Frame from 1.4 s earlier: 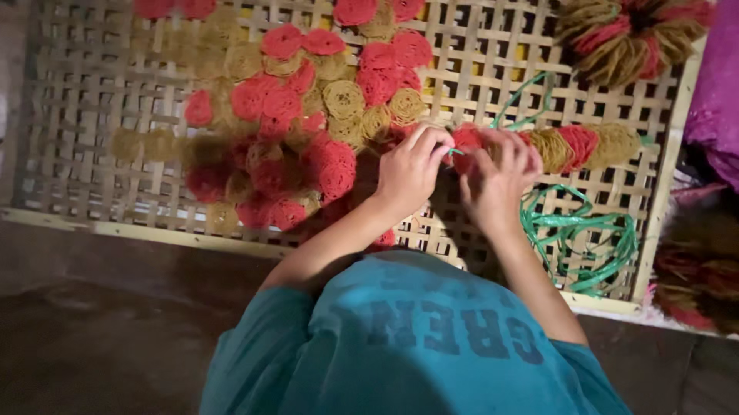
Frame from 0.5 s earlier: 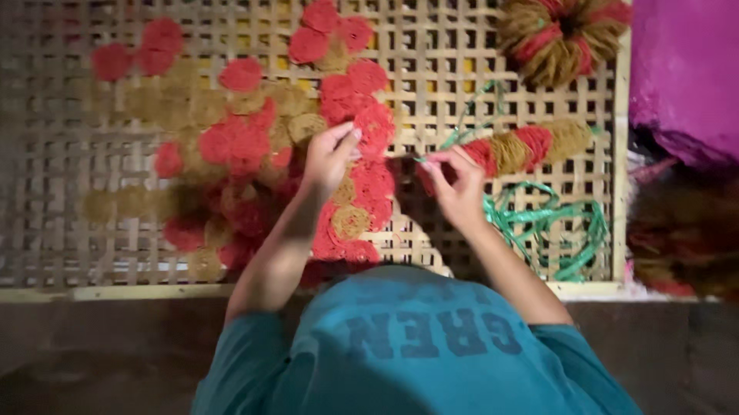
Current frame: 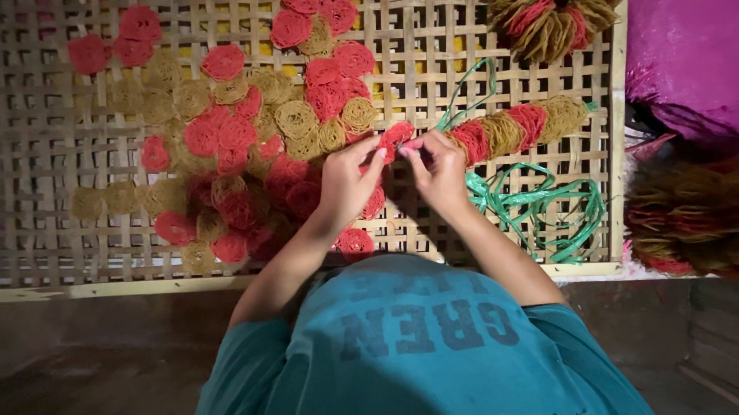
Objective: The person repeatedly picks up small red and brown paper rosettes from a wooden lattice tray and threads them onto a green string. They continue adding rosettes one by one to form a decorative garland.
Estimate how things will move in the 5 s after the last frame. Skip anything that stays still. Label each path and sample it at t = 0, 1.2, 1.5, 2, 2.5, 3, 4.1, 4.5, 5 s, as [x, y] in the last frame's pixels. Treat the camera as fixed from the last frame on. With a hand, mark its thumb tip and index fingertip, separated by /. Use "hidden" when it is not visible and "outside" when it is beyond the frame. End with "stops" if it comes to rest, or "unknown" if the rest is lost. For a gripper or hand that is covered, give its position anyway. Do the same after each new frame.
red and brown rosette garland on green string: [503, 131] [499, 131] [499, 133] [501, 132] [509, 130] [506, 133] [527, 146] [528, 147] [541, 146]
red paper rosette: [395, 137] [396, 149] [396, 149] [396, 163] [434, 139] hidden hidden hidden hidden
left hand: [384, 151]/[384, 135] [389, 156]/[395, 145] [388, 156]/[395, 148] [389, 159]/[391, 154] [405, 157]/[406, 150] [405, 152]/[419, 150] [410, 121]/[425, 124] [402, 134]/[412, 129] [400, 160]/[402, 154]
right hand: [404, 150]/[409, 148] [407, 152]/[406, 144] [403, 157]/[404, 148] [406, 162]/[400, 143] [418, 162]/[417, 153] [610, 115]/[606, 89] [620, 147]/[615, 149] [617, 155]/[611, 148] [474, 165]/[478, 143]

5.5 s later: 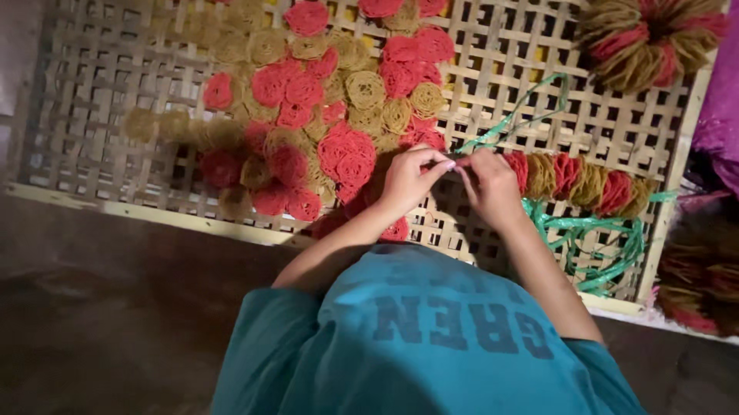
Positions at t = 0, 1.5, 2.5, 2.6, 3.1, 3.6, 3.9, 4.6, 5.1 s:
brown paper rosette: [365, 89] [462, 149] hidden hidden hidden hidden hidden hidden hidden
brown paper rosette: hidden [363, 79] [345, 67] [343, 65] [451, 153] [468, 150] [463, 161] [460, 186] [471, 187]
left hand: [446, 164]/[445, 163] [453, 159]/[459, 150] [360, 83]/[370, 49] [349, 77]/[355, 54] [436, 147]/[445, 139] [455, 161]/[459, 144] [443, 165]/[459, 150] [463, 177]/[465, 174] [466, 173]/[466, 165]
right hand: [459, 170]/[464, 164] [473, 160]/[480, 159] [498, 152]/[490, 153] [500, 154]/[493, 151] [475, 161]/[479, 158] [468, 170]/[472, 163] [469, 165]/[478, 162] [474, 176]/[478, 165] [479, 204]/[480, 159]

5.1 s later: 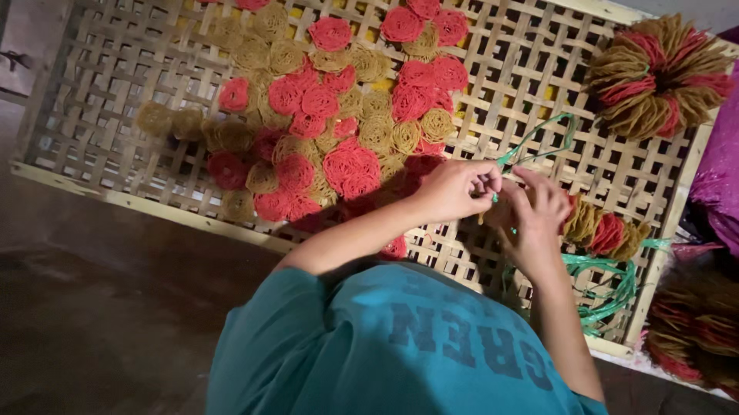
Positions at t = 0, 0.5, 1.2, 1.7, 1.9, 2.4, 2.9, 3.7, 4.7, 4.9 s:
brown paper rosette: [285, 58] [285, 58] [445, 157] [469, 191] [468, 188] [480, 187] [477, 196] [487, 201] hidden hidden
brown paper rosette: [364, 62] [364, 62] [364, 62] [364, 62] [364, 62] [364, 62] [364, 62] [364, 62] [442, 140] [462, 173]
left hand: [489, 199]/[490, 190] [361, 71]/[362, 37] [434, 140]/[440, 140] [465, 176]/[470, 174] [467, 180]/[471, 175] [471, 193]/[482, 181] [482, 201]/[491, 184] [476, 196]/[482, 185] [433, 137]/[438, 133] [456, 165]/[459, 160]
right hand: [498, 230]/[506, 186] [541, 196]/[535, 194] [500, 197]/[500, 193] [487, 196]/[492, 195] [485, 197]/[490, 195] [488, 196]/[493, 196] [486, 205]/[501, 181] [496, 204]/[501, 189] [499, 190]/[501, 182] [493, 188]/[497, 184]

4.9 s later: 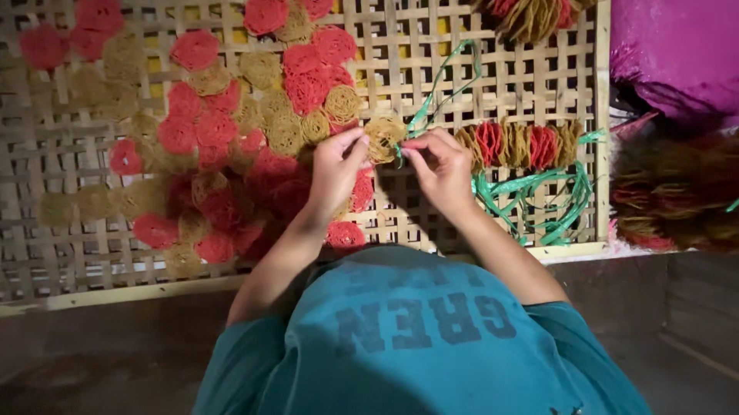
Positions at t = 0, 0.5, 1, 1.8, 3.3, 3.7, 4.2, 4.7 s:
brown paper rosette: [385, 138] [395, 149] [398, 164] [412, 165] hidden hidden hidden hidden
brown paper rosette: [209, 78] [209, 78] [209, 78] hidden [391, 134] [389, 140] [384, 139] [394, 139]
left hand: [366, 139]/[370, 130] [380, 161]/[393, 147] [385, 162]/[395, 154] [242, 82]/[197, 36] [384, 153]/[392, 132] [381, 153]/[391, 137] [388, 151]/[387, 139] [390, 151]/[390, 140]
right hand: [406, 150]/[407, 145] [404, 153]/[411, 153] [404, 161]/[407, 145] [428, 141]/[423, 141] [398, 151]/[402, 145] [402, 148]/[406, 144] stops

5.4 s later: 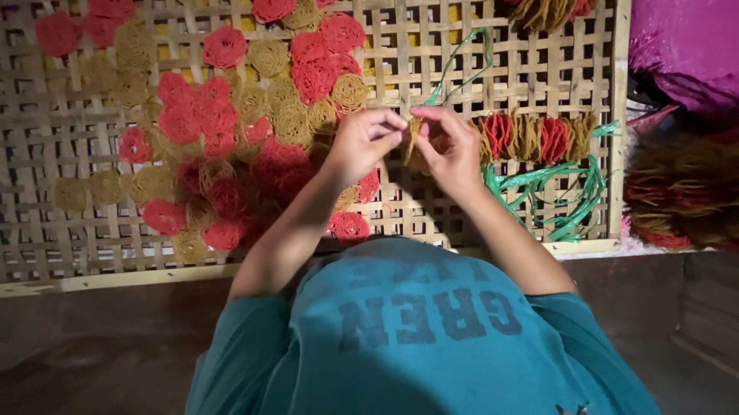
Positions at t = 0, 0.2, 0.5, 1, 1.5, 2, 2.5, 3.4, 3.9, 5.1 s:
red and brown rosette garland on green string: [516, 137] [514, 139] [516, 139] [510, 139] [511, 138] [504, 134] [505, 131] [516, 120] [505, 140] [509, 136]
brown paper rosette: [412, 138] [414, 145] [417, 152] [411, 159] hidden hidden hidden hidden hidden hidden
brown paper rosette: [134, 41] [134, 41] [134, 41] [134, 41] [134, 41] [134, 41] [126, 33] [110, 15] [389, 139] [400, 137]
left hand: [401, 136]/[408, 128] [407, 136]/[409, 128] [407, 153]/[413, 145] [388, 127]/[393, 130] [392, 127]/[399, 129] [408, 133]/[408, 125] [145, 38]/[99, 9] [115, 14]/outside [368, 140]/[381, 126] [382, 147]/[386, 124]
right hand: [415, 134]/[417, 112] [417, 143]/[421, 123] [418, 147]/[430, 129] [424, 161]/[422, 139] [424, 168]/[426, 146] [414, 158]/[415, 126] [443, 128]/[444, 123] [435, 131]/[435, 127] [419, 153]/[423, 150] [413, 158]/[418, 156]

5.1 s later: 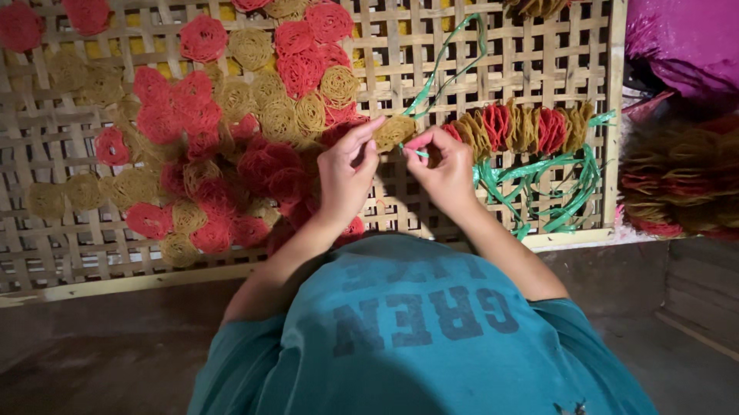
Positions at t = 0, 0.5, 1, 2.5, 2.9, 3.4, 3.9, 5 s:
red and brown rosette garland on green string: [508, 128] [511, 131] [500, 123] [499, 121] [505, 127] [508, 132] [504, 132] [491, 136]
brown paper rosette: [394, 131] [414, 140] [393, 161] hidden hidden hidden hidden hidden
red paper rosette: [203, 38] [203, 38] hidden [198, 11] [371, 119] [400, 130] [400, 139] [410, 160]
left hand: [376, 142]/[379, 118] [388, 155]/[400, 136] [393, 149]/[397, 135] [212, 25]/[210, 35] [352, 116]/[370, 111] [385, 144]/[394, 115] [386, 146]/[388, 135] [282, 85]/[260, 57]
right hand: [408, 153]/[414, 150] [411, 146]/[429, 131] [406, 152]/[412, 142] [424, 136]/[420, 132] [398, 138]/[397, 137] [403, 135]/[405, 134] [406, 134]/[420, 129] [432, 135]/[427, 135]

